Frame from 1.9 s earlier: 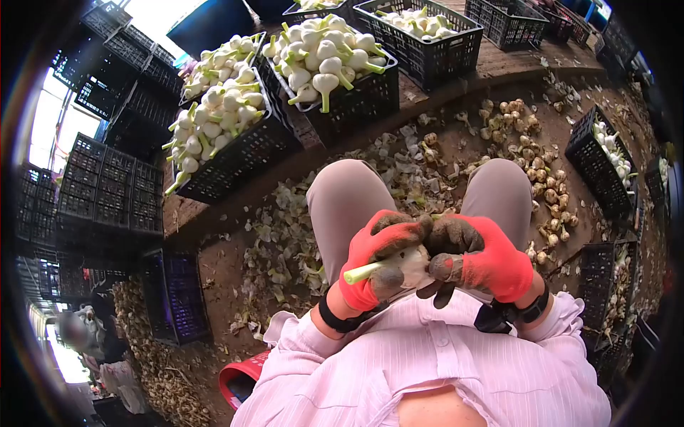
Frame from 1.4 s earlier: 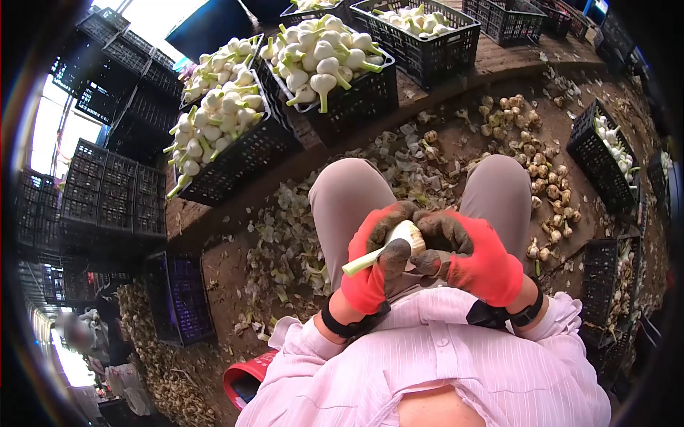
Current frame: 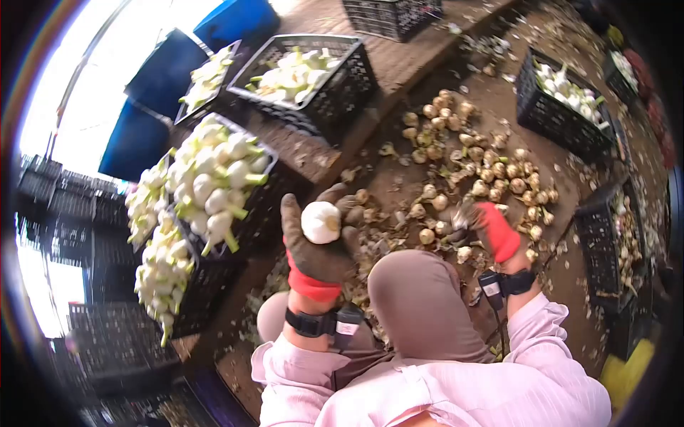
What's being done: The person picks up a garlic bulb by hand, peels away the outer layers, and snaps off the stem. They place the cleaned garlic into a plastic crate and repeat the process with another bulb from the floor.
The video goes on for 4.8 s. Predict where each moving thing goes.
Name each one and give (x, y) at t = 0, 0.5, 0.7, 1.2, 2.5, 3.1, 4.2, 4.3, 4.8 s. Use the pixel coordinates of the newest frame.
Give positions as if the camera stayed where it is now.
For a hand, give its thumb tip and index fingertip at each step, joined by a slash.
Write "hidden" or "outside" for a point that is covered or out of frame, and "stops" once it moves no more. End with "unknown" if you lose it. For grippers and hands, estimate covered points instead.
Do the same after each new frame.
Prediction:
garlic bulb: (321, 222) (290, 58) hidden hidden hidden hidden hidden hidden hidden
garlic bulb: hidden (480, 182) (478, 183) (452, 167) (319, 408) (309, 401) (319, 401) (317, 404) (312, 403)
left hand: (285, 196)/(340, 187) (297, 71)/(299, 69) (390, 128)/(394, 132) (463, 218)/(442, 149) (344, 425)/(299, 380) (312, 416)/(318, 373) (287, 404)/(308, 364) (287, 411)/(308, 363) (282, 398)/(316, 366)
right hand: (468, 219)/(462, 227) (481, 208)/(481, 197) (483, 188)/(478, 180) (468, 179)/(452, 178) (352, 411)/(342, 395) (343, 415)/(330, 387) (346, 400)/(336, 386) (343, 404)/(336, 392) (338, 411)/(338, 392)

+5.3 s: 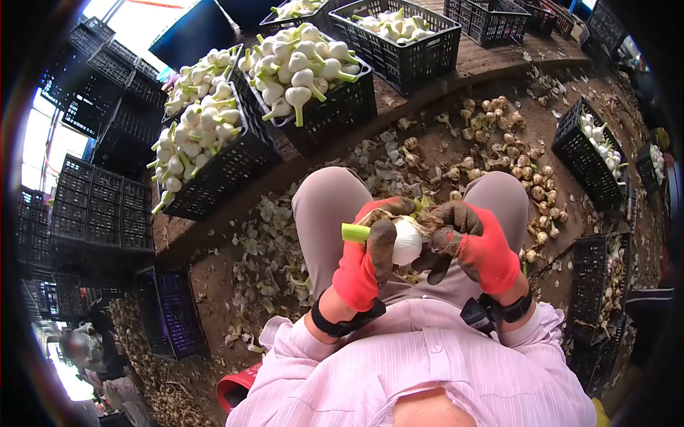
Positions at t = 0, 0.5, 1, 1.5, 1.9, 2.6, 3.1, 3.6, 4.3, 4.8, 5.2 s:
garlic bulb: (402, 240) (399, 235) (403, 238) (405, 249) (395, 251) (456, 173) hidden hidden hidden hidden hidden
garlic bulb: hidden hidden hidden hidden hidden hidden hidden (495, 205) (502, 162) (455, 240) (435, 247)
left hand: (386, 228)/(397, 202) (382, 219)/(390, 182) (401, 246)/(396, 198) (420, 273)/(407, 211) (381, 242)/(398, 201) (375, 117)/(389, 106) (408, 101)/(391, 85) (443, 167)/(437, 168) (502, 206)/(498, 132) (475, 264)/(457, 202) (442, 257)/(433, 216)
right hand: (436, 236)/(425, 224) (440, 247)/(438, 218) (432, 239)/(432, 218) (430, 245)/(424, 228) (431, 243)/(420, 222) (459, 193)/(462, 148) (515, 57)/(500, 52) (493, 212)/(495, 196) (532, 159)/(506, 163) (484, 239)/(477, 223) (472, 247)/(466, 226)

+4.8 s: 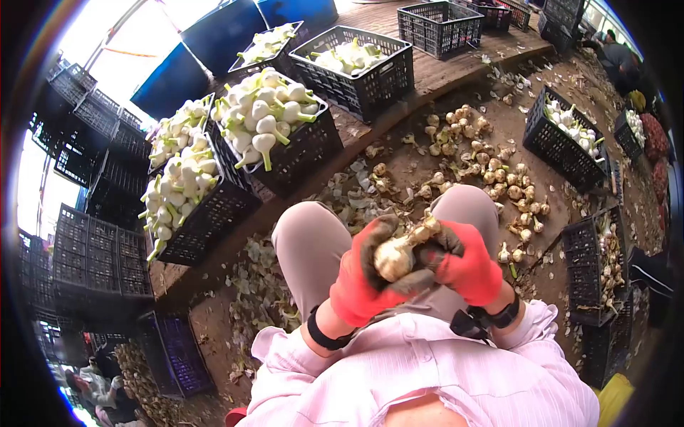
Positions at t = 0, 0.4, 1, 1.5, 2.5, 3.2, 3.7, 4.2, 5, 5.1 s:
garlic bulb: (394, 257) (374, 266) (363, 260) (360, 279) (347, 282) (341, 281) (341, 289) (319, 260) hidden hidden
left hand: (419, 276)/(390, 223) (379, 274)/(373, 239) (328, 248)/(354, 223) (362, 282)/(350, 218) (327, 259)/(348, 250) (341, 296)/(342, 250) (354, 304)/(344, 257) (281, 232)/(332, 215) (387, 83)/(395, 94) (401, 103)/(407, 113)
right hand: (422, 252)/(416, 238) (408, 262)/(400, 243) (395, 260)/(388, 245) (370, 277)/(370, 255) (391, 244)/(391, 240) (361, 280)/(360, 266) (369, 277)/(365, 268) (396, 229)/(384, 201) (464, 239)/(471, 231) (457, 239)/(464, 229)

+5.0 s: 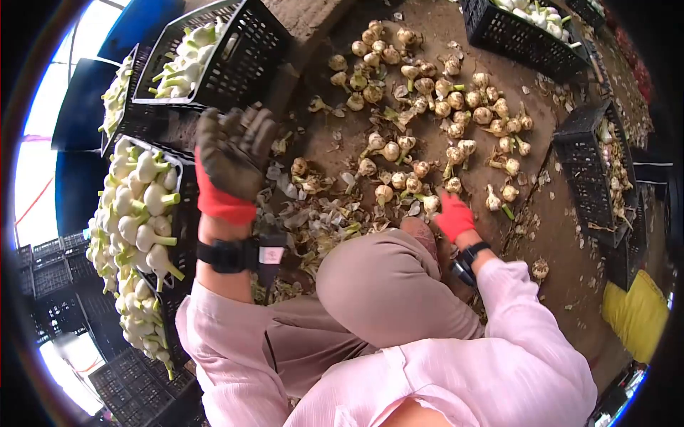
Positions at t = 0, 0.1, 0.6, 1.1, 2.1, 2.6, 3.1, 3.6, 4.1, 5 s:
garlic bulb: (431, 203) (430, 203) (371, 327) outside outside outside outside outside outside (288, 425)
left hand: (205, 113)/(233, 110) (249, 123)/(271, 122) (404, 403)/(325, 322) outside outside outside/(288, 398) outside/(285, 418) outside/(298, 411) outside/(295, 420) outside/(238, 388)
right hand: (438, 214)/(443, 198) (429, 212)/(433, 195) (379, 371)/(380, 281) outside outside outside outside/(323, 421) outside outside (327, 418)/(318, 409)

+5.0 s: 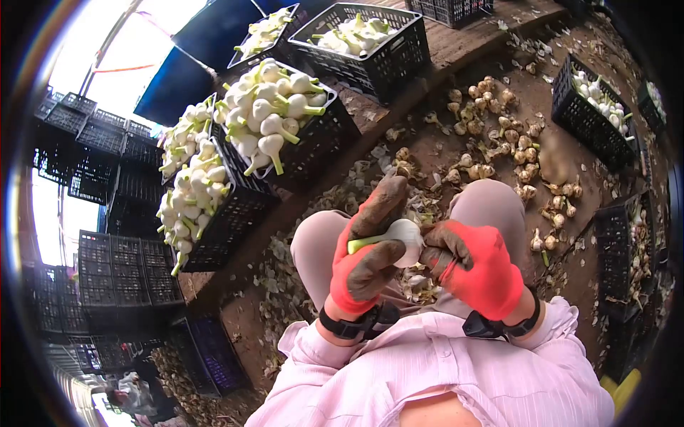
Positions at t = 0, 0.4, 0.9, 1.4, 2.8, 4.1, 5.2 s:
garlic bulb: (402, 242) (438, 150) hidden hidden hidden hidden hidden
garlic bulb: hidden hidden (507, 200) (497, 141) (387, 304) (343, 299) (373, 312)
left hand: (394, 250)/(391, 178) (417, 138)/(433, 102) (371, 28)/(387, 39) (495, 161)/(474, 120) (405, 324)/(359, 278) (300, 273)/(362, 259) (367, 299)/(376, 263)
right hand: (432, 256)/(429, 242) (495, 174)/(493, 176) (493, 204)/(499, 190) (499, 151)/(500, 131) (416, 288)/(407, 271) (430, 266)/(419, 243) (401, 320)/(396, 296)

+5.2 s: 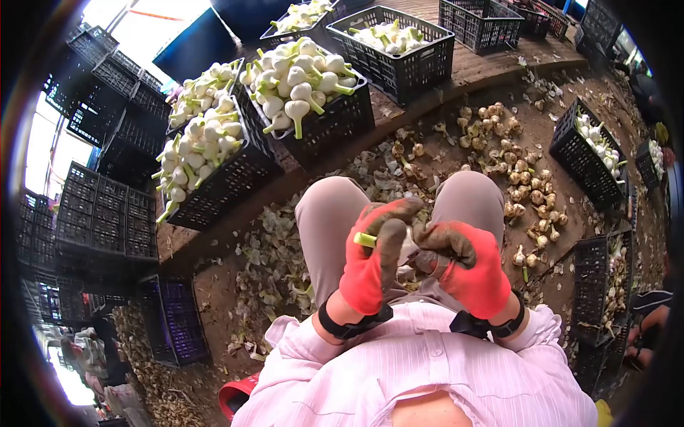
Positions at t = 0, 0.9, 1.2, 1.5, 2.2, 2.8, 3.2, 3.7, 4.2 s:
garlic bulb: (400, 246) (411, 167) (391, 73) (403, 22) hidden hidden hidden hidden hidden
garlic bulb: hidden hidden hidden (472, 190) (489, 151) (434, 230) (415, 224) (410, 248) (410, 249)
left hand: (400, 227)/(405, 203) (395, 138)/(408, 128) (395, 66)/(399, 68) (397, 14)/(400, 25) (501, 166)/(496, 116) (464, 250)/(447, 183) (425, 237)/(413, 193) (423, 271)/(414, 222) (409, 271)/(400, 214)
right hand: (429, 253)/(424, 232) (436, 209)/(432, 191) (521, 200)/(516, 197) (484, 221)/(482, 205) (519, 134)/(498, 130) (476, 223)/(468, 212) (455, 243)/(452, 216) (439, 252)/(445, 226) (433, 259)/(429, 239)

